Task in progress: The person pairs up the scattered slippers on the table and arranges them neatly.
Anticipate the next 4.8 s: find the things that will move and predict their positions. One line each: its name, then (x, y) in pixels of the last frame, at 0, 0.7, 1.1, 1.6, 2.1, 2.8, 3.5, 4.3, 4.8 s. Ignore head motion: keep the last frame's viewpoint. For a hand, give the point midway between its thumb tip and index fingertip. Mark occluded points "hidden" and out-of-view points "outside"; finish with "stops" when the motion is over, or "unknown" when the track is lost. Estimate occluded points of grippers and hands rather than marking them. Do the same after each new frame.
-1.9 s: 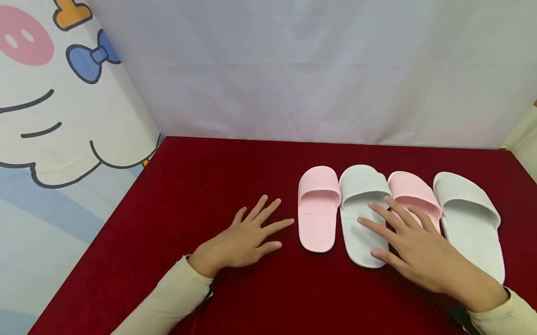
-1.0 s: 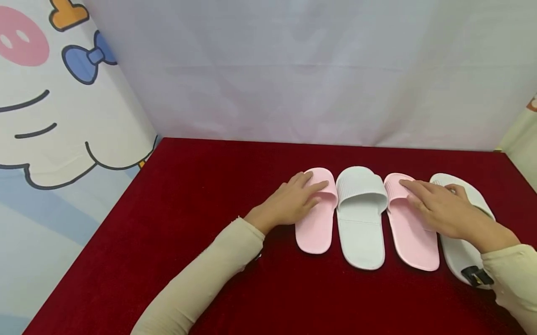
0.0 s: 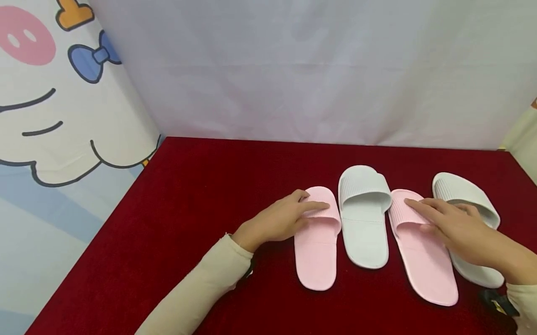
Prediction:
pink slipper: (316, 236) (316, 237) (320, 242) (323, 249) (328, 254) (328, 251) (327, 250) (307, 247) (280, 241)
pink slipper: (423, 245) (425, 252) (428, 256) (422, 263) (407, 267) (389, 258) (383, 257) (362, 253) (332, 244)
left hand: (311, 210) (311, 209) (313, 211) (315, 214) (320, 217) (322, 217) (322, 218) (303, 216) (278, 210)
right hand: (403, 212) (406, 216) (410, 218) (403, 223) (389, 226) (378, 222) (372, 221) (350, 218) (322, 209)

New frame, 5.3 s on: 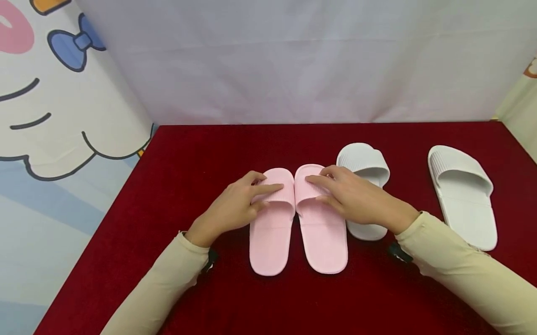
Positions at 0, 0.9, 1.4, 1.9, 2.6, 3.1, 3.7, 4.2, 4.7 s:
pink slipper: (272, 220) (271, 190) (270, 174) stops
pink slipper: (321, 218) (316, 187) (312, 172) stops
left hand: (268, 192) (267, 166) (267, 152) (267, 153) (273, 154) (288, 167) (334, 174) (363, 170) (361, 168)
right hand: (310, 187) (304, 162) (300, 149) (300, 151) (306, 154) (346, 171) (408, 171) (434, 164) (438, 164)

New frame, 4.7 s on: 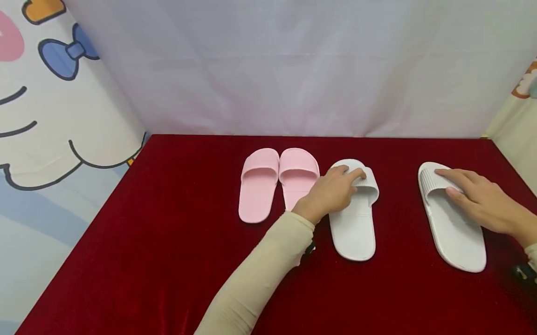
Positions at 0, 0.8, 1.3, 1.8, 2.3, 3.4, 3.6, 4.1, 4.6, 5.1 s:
white slipper: (352, 209) (355, 213) (362, 219) (372, 226) (375, 228) (375, 237) (369, 241) (357, 240) (352, 224) (351, 208)
white slipper: (452, 217) (452, 218) (451, 219) (442, 227) (432, 231) (434, 244) (429, 247) (415, 247) (406, 229) (404, 213)
left hand: (351, 182) (352, 184) (359, 188) (368, 194) (370, 196) (372, 205) (368, 209) (355, 207) (349, 193) (349, 179)
right hand: (428, 179) (430, 180) (430, 181) (419, 189) (409, 194) (410, 205) (406, 207) (393, 207) (387, 193) (385, 179)

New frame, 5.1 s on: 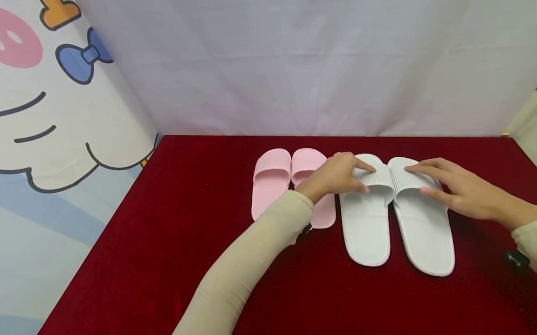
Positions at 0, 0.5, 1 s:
white slipper: (366, 209) (364, 193) (359, 192)
white slipper: (422, 215) (418, 199) (411, 197)
left hand: (363, 180) (361, 168) (354, 166)
right hand: (401, 181) (397, 167) (388, 166)

